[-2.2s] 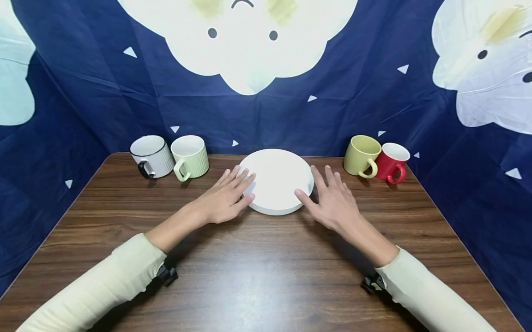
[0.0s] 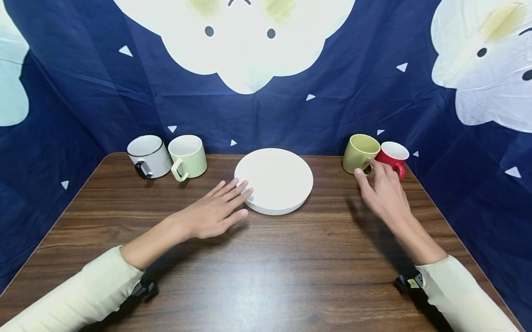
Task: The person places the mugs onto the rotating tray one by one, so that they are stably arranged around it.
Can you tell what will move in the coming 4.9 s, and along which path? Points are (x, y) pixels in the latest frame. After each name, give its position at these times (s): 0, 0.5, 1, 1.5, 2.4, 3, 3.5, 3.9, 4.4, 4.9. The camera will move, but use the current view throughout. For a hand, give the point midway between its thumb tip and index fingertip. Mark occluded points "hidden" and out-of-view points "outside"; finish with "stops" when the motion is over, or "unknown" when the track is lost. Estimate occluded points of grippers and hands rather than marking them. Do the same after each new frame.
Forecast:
right hand: (357, 165) (362, 166) (362, 167) (363, 167) (360, 167) (354, 169) (349, 167) (345, 163) (346, 161) (349, 165)

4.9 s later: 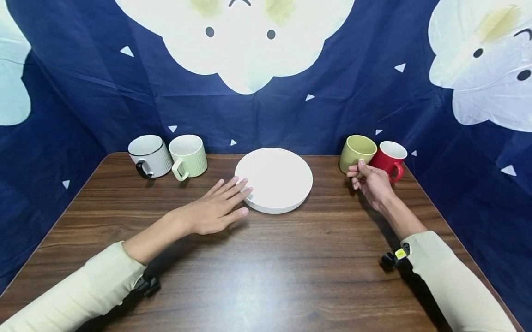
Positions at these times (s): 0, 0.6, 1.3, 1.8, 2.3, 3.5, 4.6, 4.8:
yellow-green mug: (357, 154) (353, 156) (342, 158) (339, 159) (335, 157) (322, 155) (304, 164) (302, 165)
right hand: (348, 164) (346, 167) (338, 173) (338, 174) (335, 174) (326, 173) (309, 181) (307, 182)

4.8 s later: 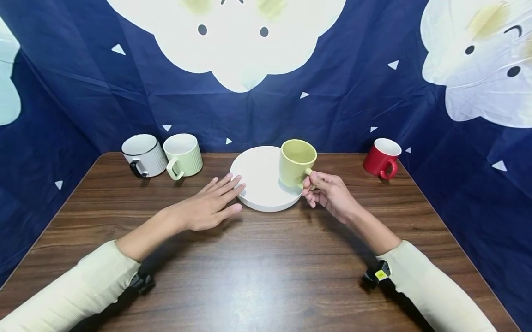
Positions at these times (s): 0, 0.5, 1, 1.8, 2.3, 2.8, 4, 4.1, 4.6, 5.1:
yellow-green mug: (297, 163) (291, 167) (287, 170) (286, 171) (285, 171) (285, 171) (277, 178) (277, 179) (273, 182) (271, 184)
right hand: (301, 180) (295, 183) (291, 185) (289, 189) (288, 187) (289, 187) (288, 191) (288, 191) (286, 193) (285, 195)

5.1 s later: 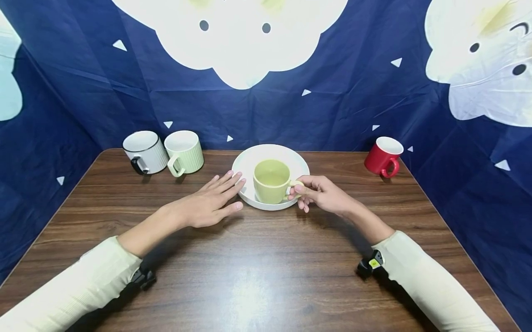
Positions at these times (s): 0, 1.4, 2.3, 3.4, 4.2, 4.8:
right hand: (286, 193) (293, 188) (305, 187) (310, 178) (303, 178) unknown

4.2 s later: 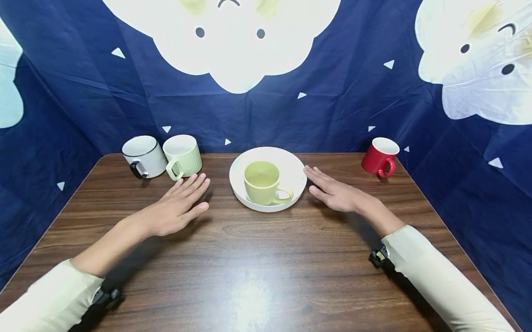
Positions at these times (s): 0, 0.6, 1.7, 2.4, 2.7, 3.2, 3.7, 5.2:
left hand: (200, 193) (185, 194) (160, 189) (134, 167) (126, 164) (128, 166) (129, 163) (135, 161)

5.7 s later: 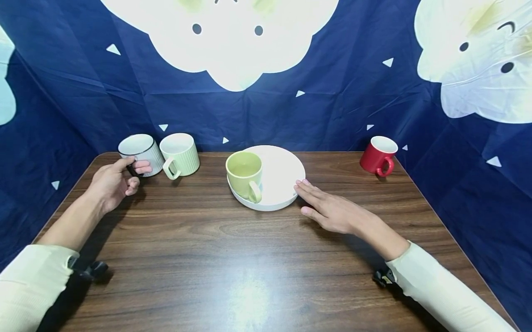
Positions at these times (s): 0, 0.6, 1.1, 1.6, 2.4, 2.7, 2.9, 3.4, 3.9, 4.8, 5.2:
white ribbed mug with black rim and handle: (141, 155) (139, 155) (134, 155) (131, 161) (131, 172) (130, 171) (131, 173) (134, 176) (136, 180) (147, 185) (152, 185)
left hand: (132, 159) (129, 161) (122, 163) (118, 171) (108, 184) (108, 187) (108, 189) (110, 194) (110, 199) (120, 205) (124, 206)

